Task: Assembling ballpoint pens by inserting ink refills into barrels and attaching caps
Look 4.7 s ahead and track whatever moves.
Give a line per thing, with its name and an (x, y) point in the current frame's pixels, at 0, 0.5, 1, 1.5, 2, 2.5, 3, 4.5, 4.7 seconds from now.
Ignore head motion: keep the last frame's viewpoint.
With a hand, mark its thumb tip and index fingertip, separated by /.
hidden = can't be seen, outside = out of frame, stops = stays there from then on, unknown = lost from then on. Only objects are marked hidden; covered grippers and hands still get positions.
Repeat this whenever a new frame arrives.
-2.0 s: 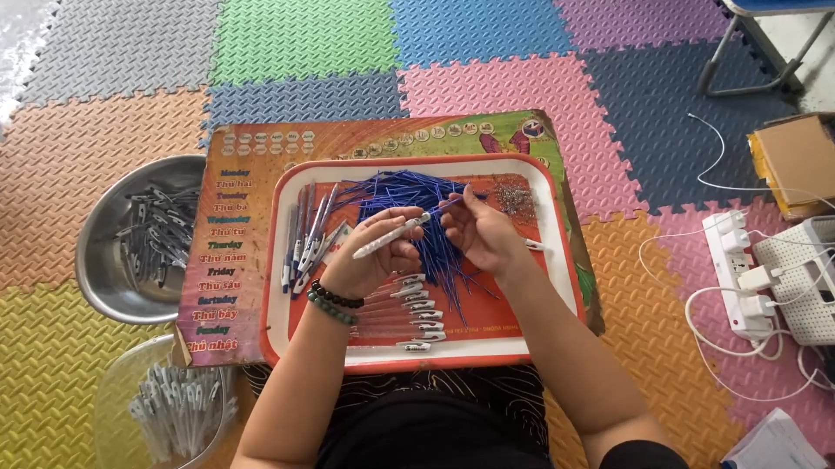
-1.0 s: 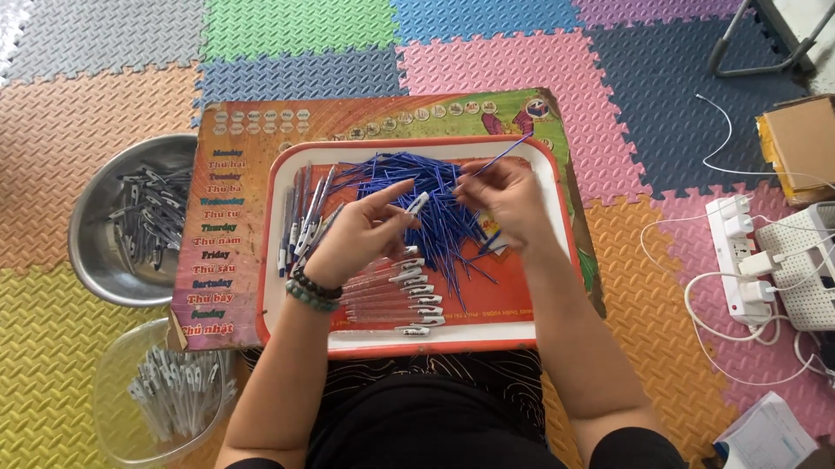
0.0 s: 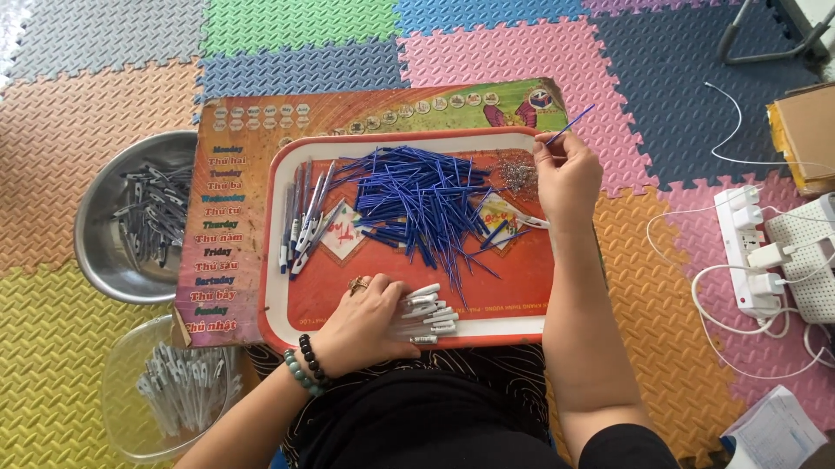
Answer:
bunch of clear pen barrels: (415, 317) (428, 345) (67, 311) (170, 370) (167, 383) stops
blue ink refill: (569, 126) (577, 130) (581, 128) (571, 130) (551, 128) (539, 131) (533, 138) (455, 188) (453, 189)
clear pen barrel with white clip: hidden hidden hidden hidden (283, 239) (285, 226) (285, 168) (413, 217) (413, 218)
left hand: (413, 358)/(405, 293) (411, 366)/(416, 321) (130, 312)/(112, 310) (199, 376)/(160, 387) (276, 266)/(265, 259) (301, 246)/(287, 267) (267, 203)/(257, 199) (404, 202)/(406, 173) (404, 203)/(405, 173)
right hand: (538, 146)/(536, 144) (543, 154)/(541, 149) (544, 150)/(545, 148) (534, 152)/(533, 149) (517, 151)/(518, 149) (509, 155)/(509, 155) (496, 158)/(505, 158) (413, 200)/(422, 194) (414, 201)/(423, 195)

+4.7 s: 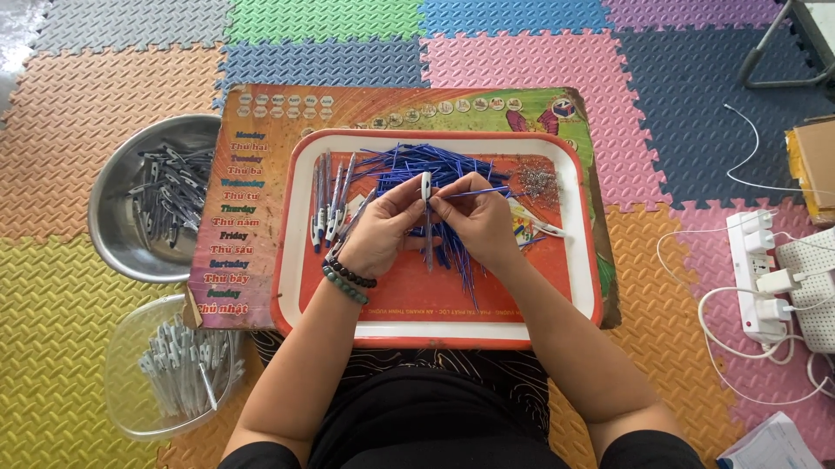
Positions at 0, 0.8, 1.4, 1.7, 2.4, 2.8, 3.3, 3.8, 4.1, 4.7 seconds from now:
blue ink refill: (472, 193) (499, 178) (542, 171) hidden hidden hidden (578, 139) (568, 139) (577, 142) (554, 146)
clear pen barrel with white clip: (428, 219) (440, 238) (432, 249) (420, 240) (391, 224) (395, 236) (429, 282) (412, 286) stops
clear pen barrel with white clip: hidden hidden hidden hidden hidden hidden hidden (336, 213) (333, 209) (423, 209)
left hand: (421, 203)/(424, 174) (440, 220)/(447, 198) (440, 228)/(447, 201) (422, 210)/(431, 186) (405, 197)/(422, 196) (413, 205)/(424, 198) (440, 289)/(444, 276) (333, 259)/(324, 250) (335, 259)/(326, 257) (419, 177)/(422, 160)
right hand: (432, 202)/(442, 196) (452, 177)/(456, 186) (499, 151)/(489, 158) (447, 205)/(468, 170) (475, 176)/(463, 185) (471, 178)/(456, 180) (556, 155)/(560, 159) (549, 158)/(551, 161) (555, 155)/(555, 155) (522, 159)/(528, 155)

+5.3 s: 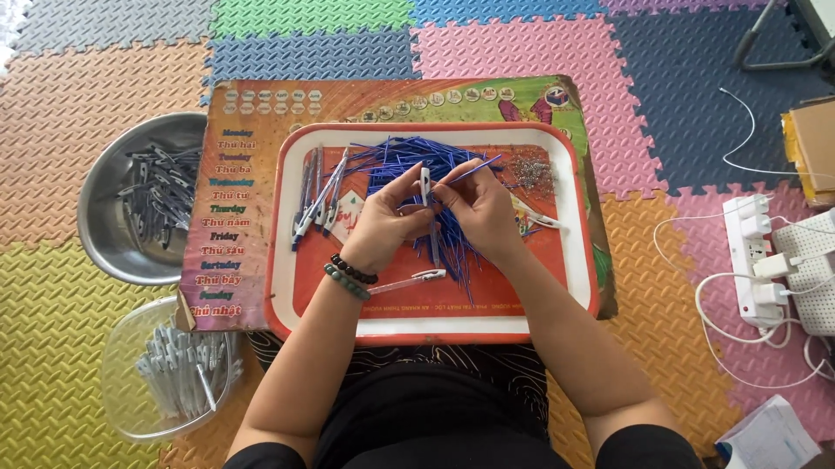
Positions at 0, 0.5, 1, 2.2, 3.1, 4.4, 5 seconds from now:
blue ink refill: (471, 172) (461, 177) (457, 188) (540, 135) hidden (504, 154) (569, 126)
clear pen barrel with white clip: (428, 208) (428, 211) (428, 213) (423, 252) (419, 240) (401, 229) (396, 279)
left hand: (427, 215)/(416, 162) (429, 212)/(414, 161) (429, 209)/(415, 161) (428, 246)/(443, 194) (419, 232)/(429, 181) (407, 209)/(415, 180) (397, 272)/(393, 265)
right hand: (439, 189)/(447, 184) (434, 190)/(442, 185) (433, 191)/(439, 188) (515, 133)/(502, 143) (456, 167)/(456, 163) (513, 148)/(503, 150) (550, 132)/(540, 140)

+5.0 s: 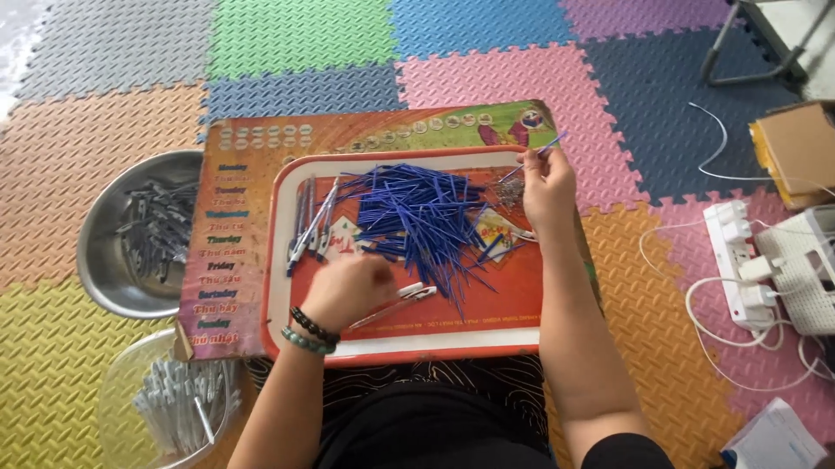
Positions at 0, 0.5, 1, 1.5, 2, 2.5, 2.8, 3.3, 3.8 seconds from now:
blue ink refill: (547, 146) (525, 155) (515, 163) (478, 182) (467, 189) (461, 197) (457, 201) (481, 177) (483, 174)
clear pen barrel with white clip: (313, 228) (318, 221) (370, 181) (419, 232) (422, 233) (422, 232) (421, 232) (421, 237) (425, 248)
left hand: (392, 290)/(388, 284) (300, 255)/(293, 246) (320, 162)/(318, 159) (409, 211)/(406, 186) (416, 220)/(418, 191) (414, 219)/(416, 189) (414, 218)/(414, 188) (417, 221)/(420, 193) (425, 235)/(435, 210)
right hand: (529, 152)/(521, 160) (516, 155)/(511, 168) (485, 172)/(493, 168) (444, 194)/(454, 187) (434, 200)/(443, 194) (424, 213)/(433, 206) (424, 213)/(431, 208) (456, 198)/(448, 188) (449, 186)/(446, 193)

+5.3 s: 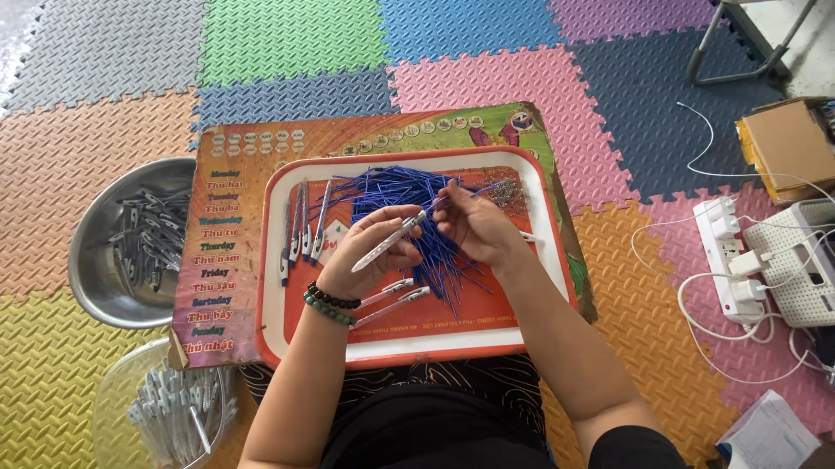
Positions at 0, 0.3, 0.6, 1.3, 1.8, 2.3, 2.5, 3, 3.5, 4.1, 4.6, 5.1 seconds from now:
blue ink refill: hidden hidden hidden (553, 146) (476, 191) (477, 175) (489, 170) (506, 169) (456, 200) (444, 209) (436, 219) (443, 213)
clear pen barrel with white clip: (388, 244) (388, 245) (380, 242) (383, 258) (381, 289) (374, 296) stops
clear pen barrel with white clip: (321, 221) (321, 221) (321, 221) (321, 221) (321, 221) (324, 221) (325, 203) (387, 209) (407, 239) stops
blue ink refill: (433, 207) (461, 198) (468, 197) (542, 172) hidden hidden hidden hidden hidden hidden hidden hidden
left hand: (394, 221)/(412, 208) (394, 223)/(411, 208) (390, 220)/(409, 205) (385, 261)/(390, 244) (379, 285)/(389, 283) (326, 254)/(317, 251) (305, 234)/(304, 230) (356, 185)/(359, 175) (390, 208)/(400, 193) (388, 208)/(394, 191) stops
right hand: (458, 180)/(442, 191) (441, 194)/(427, 199) (449, 189)/(437, 195) (525, 162)/(518, 172) (447, 223)/(447, 210) (452, 200)/(459, 197) (457, 192)/(467, 192) (471, 172)/(475, 169) (407, 215)/(414, 205) (406, 224)/(412, 215) stops

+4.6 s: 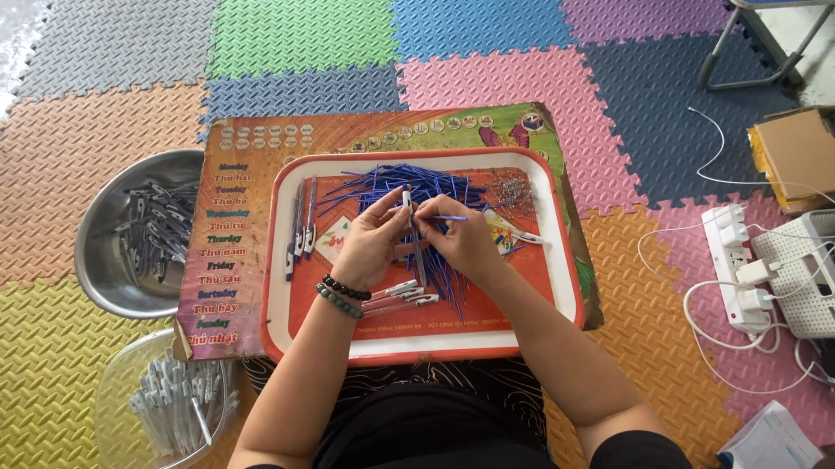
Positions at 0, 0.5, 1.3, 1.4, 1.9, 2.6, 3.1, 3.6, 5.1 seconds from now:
blue ink refill: (445, 218) (452, 211) (454, 211) (454, 210) (443, 221) (481, 193) (477, 190) (461, 199) (452, 206)
clear pen barrel with white clip: (414, 233) (412, 235) (412, 234) (411, 234) (412, 236) (415, 238) (420, 253) (412, 235) (410, 235)
left hand: (403, 208)/(403, 187) (401, 209)/(401, 189) (400, 209)/(401, 187) (400, 209)/(402, 187) (401, 208)/(399, 185) (411, 213)/(412, 189) (418, 225)/(420, 202) (404, 211)/(407, 185) (397, 209)/(401, 186)
right hand: (414, 224)/(418, 219) (414, 223)/(418, 217) (414, 221)/(419, 215) (413, 222)/(418, 216) (407, 224)/(414, 218) (441, 204)/(437, 192) (431, 193)/(434, 201) (417, 216)/(430, 211) (413, 218)/(420, 214)

